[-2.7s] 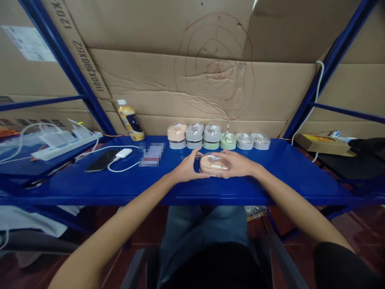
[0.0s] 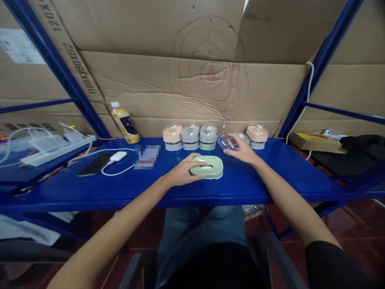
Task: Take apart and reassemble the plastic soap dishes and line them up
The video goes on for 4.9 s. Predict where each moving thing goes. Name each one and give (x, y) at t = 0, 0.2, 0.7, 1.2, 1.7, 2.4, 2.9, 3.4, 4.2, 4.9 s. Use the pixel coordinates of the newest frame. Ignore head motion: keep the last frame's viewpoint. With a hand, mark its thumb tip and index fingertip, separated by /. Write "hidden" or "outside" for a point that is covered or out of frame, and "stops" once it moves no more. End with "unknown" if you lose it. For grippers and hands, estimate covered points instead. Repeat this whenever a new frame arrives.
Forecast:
green soap dish: (207, 167) (206, 166) (206, 166) (212, 160) (239, 129) (241, 133) stops
grey soap dish: (208, 133) (208, 133) (208, 133) (208, 133) (208, 133) (206, 134) (209, 152) (207, 167) (206, 164) (204, 159)
clear soap dish lid: (229, 143) (211, 155) (206, 163) (213, 156) hidden hidden hidden hidden hidden hidden
clear soap dish lid: hidden hidden hidden hidden hidden hidden (210, 149) (207, 164) (231, 147) (230, 146)
left hand: (205, 177)/(208, 165) (206, 178)/(203, 152) (207, 181)/(200, 147) (205, 175)/(200, 149) (203, 169)/(199, 151) (202, 170)/(200, 153) (199, 163)/(197, 148) (206, 180)/(202, 150) (204, 170)/(206, 164) (200, 166)/(202, 161)
right hand: (223, 152)/(224, 135) (214, 167)/(209, 146) (207, 178)/(194, 159) (215, 175)/(208, 150) (234, 134)/(244, 127) (207, 145)/(206, 128) (222, 161)/(212, 142) (224, 172)/(210, 158) (223, 143)/(224, 139) (222, 145)/(223, 139)

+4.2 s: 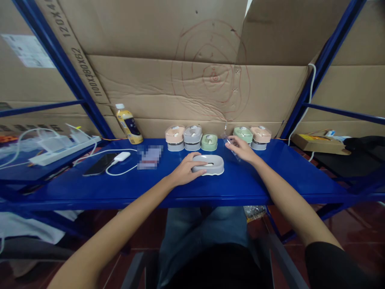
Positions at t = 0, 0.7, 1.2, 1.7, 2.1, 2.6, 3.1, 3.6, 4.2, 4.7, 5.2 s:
grey soap dish: (208, 165) (206, 160) (207, 164) (203, 161) (205, 163) (226, 164) (225, 145) (225, 141) stops
green soap dish: (209, 142) (209, 142) (209, 142) (209, 142) (209, 142) (209, 142) (209, 146) (209, 162) (209, 166) (203, 150) (210, 165)
clear soap dish lid: (233, 148) (232, 147) (220, 151) (204, 158) (207, 161) (227, 161) hidden hidden hidden hidden hidden
clear soap dish lid: hidden hidden hidden hidden hidden hidden hidden (209, 158) (231, 146) (234, 148) (224, 146)
left hand: (206, 171)/(208, 164) (202, 166)/(204, 162) (208, 172)/(204, 152) (209, 173)/(198, 146) (208, 175)/(201, 151) (204, 161)/(205, 151) (215, 161)/(216, 150) (208, 172)/(209, 153) (207, 173)/(210, 164) (199, 156)/(200, 154) (207, 175)/(209, 158)
right hand: (225, 144)/(226, 140) (224, 146)/(225, 140) (214, 163)/(212, 145) (203, 172)/(195, 153) (204, 172)/(198, 154) (235, 179)/(224, 155) (225, 156)/(222, 144) (209, 158)/(208, 146) (224, 150)/(223, 141) (227, 145)/(225, 142) (221, 155)/(221, 142)

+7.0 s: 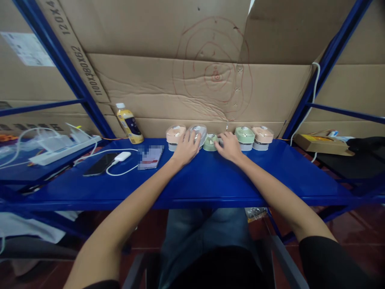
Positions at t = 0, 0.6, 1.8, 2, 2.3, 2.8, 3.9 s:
grey soap dish: (198, 135) (211, 167) (206, 158) (212, 166) (211, 166) (207, 165) (217, 133)
clear soap dish lid: hidden (212, 164) (238, 146) (237, 147) (214, 158) (208, 163) hidden
left hand: (200, 147)/(204, 135) (209, 181)/(211, 156) (202, 167)/(203, 161) (208, 175)/(210, 165) (210, 177)/(205, 151) (209, 178)/(207, 154) (219, 143)/(210, 127)
right hand: (215, 142)/(216, 138) (212, 178)/(207, 154) (233, 139)/(229, 141) (230, 141)/(228, 141) (214, 169)/(212, 149) (205, 176)/(206, 154) (262, 122)/(249, 127)

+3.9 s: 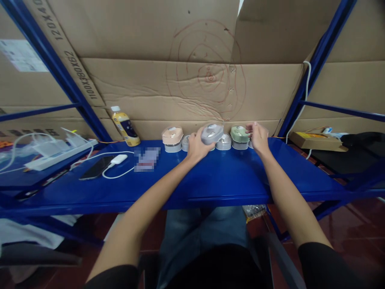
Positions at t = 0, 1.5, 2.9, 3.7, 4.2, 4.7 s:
grey soap dish: (212, 133) (223, 133) stops
peach soap dish: (172, 136) (199, 142) (208, 166) (206, 163) (203, 131) (208, 133)
clear soap dish lid: hidden (199, 138) (232, 142) (208, 159) hidden hidden
left hand: (214, 143)/(206, 128) (198, 153)/(193, 134) (207, 175)/(210, 164) (207, 172)/(203, 150) (210, 132)/(195, 128) (204, 130)/(196, 126)
right hand: (255, 121)/(244, 126) (222, 148)/(221, 138) (223, 147)/(226, 136) (211, 159)/(207, 147) (239, 128)/(230, 135) (239, 128)/(229, 135)

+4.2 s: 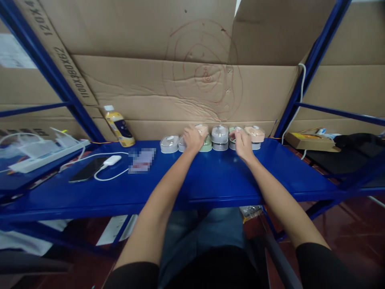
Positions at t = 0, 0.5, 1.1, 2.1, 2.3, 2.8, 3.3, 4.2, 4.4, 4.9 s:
grey soap dish: (182, 144) (182, 144) (185, 153) (204, 165) (198, 157) (203, 165) (198, 165) (184, 145) stops
grey soap dish: (169, 144) (169, 144) (169, 144) (169, 144) (169, 144) (169, 144) (169, 144) (169, 144) (166, 144) (166, 156)
clear soap dish lid: hidden hidden hidden (226, 143) (227, 141) (224, 145) (204, 162) hidden hidden hidden
left hand: (207, 133)/(192, 129) (201, 131)/(193, 127) (195, 160)/(188, 153) (204, 173)/(207, 166) (197, 164)/(200, 160) (204, 174)/(205, 162) (206, 178)/(199, 152) (190, 151)/(182, 145) (190, 150)/(182, 139) (179, 162)/(173, 153)
right hand: (237, 128)/(228, 136) (237, 128)/(227, 136) (229, 132)/(225, 140) (220, 146)/(222, 140) (221, 144)/(223, 139) (217, 151)/(219, 141) (204, 177)/(199, 156) (212, 150)/(210, 150) stops

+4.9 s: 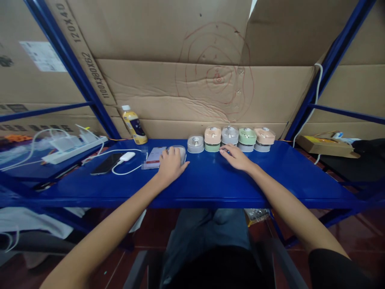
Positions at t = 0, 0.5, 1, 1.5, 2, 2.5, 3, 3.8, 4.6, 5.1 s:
peach soap dish: (265, 135) (265, 135) (265, 135) (265, 135) (265, 135) (265, 135) (265, 135) (263, 135) (253, 135) (245, 134)
green soap dish: (247, 136) (247, 136) (247, 136) (247, 136) (247, 136) (247, 136) (247, 136) (247, 136) (236, 136) (227, 136)
grey soap dish: (229, 148) (229, 148) (229, 148) (229, 148) (229, 148) (229, 148) (229, 148) (229, 148) (219, 148) (209, 147)
green soap dish: (212, 148) (212, 148) (212, 148) (212, 148) (212, 148) (212, 148) (212, 148) (212, 148) (202, 148) (193, 147)
grey soap dish: (230, 135) (230, 135) (230, 135) (230, 135) (230, 135) (230, 135) (230, 135) (230, 135) (219, 135) (209, 135)
peach soap dish: (212, 136) (212, 136) (212, 136) (212, 136) (212, 136) (212, 136) (212, 136) (212, 136) (202, 135) (192, 135)
grey soap dish: (196, 144) (196, 144) (196, 144) (196, 144) (196, 144) (196, 144) (196, 144) (196, 144) (188, 148) (178, 147)
grey soap dish: (177, 155) (212, 167) (212, 167) (204, 152) (214, 167) (212, 168) (212, 168) (196, 136) (186, 135) (177, 135)
grey soap dish: (246, 148) (246, 148) (246, 148) (246, 148) (246, 148) (246, 148) (246, 148) (246, 148) (235, 148) (226, 147)
grey soap dish: (263, 148) (263, 148) (263, 148) (263, 148) (263, 148) (263, 148) (263, 148) (263, 148) (251, 148) (241, 147)
clear soap dish lid: hidden (212, 164) (236, 148) (235, 144) (235, 145) (213, 164) (213, 164) hidden hidden hidden
left hand: (187, 161)/(182, 152) (210, 181)/(210, 153) (209, 174)/(213, 169) (199, 161)/(201, 157) (211, 176)/(212, 165) (213, 180)/(207, 153) (210, 179)/(207, 156) (203, 136)/(185, 130) (190, 146)/(180, 131) (182, 145)/(167, 131)
right hand: (219, 151)/(218, 152) (213, 181)/(206, 156) (229, 149)/(231, 146) (231, 144)/(232, 142) (229, 146)/(229, 143) (215, 179)/(207, 158) (219, 181)/(211, 156) (270, 131)/(268, 132) (256, 133)/(258, 131) (237, 141)/(253, 129)

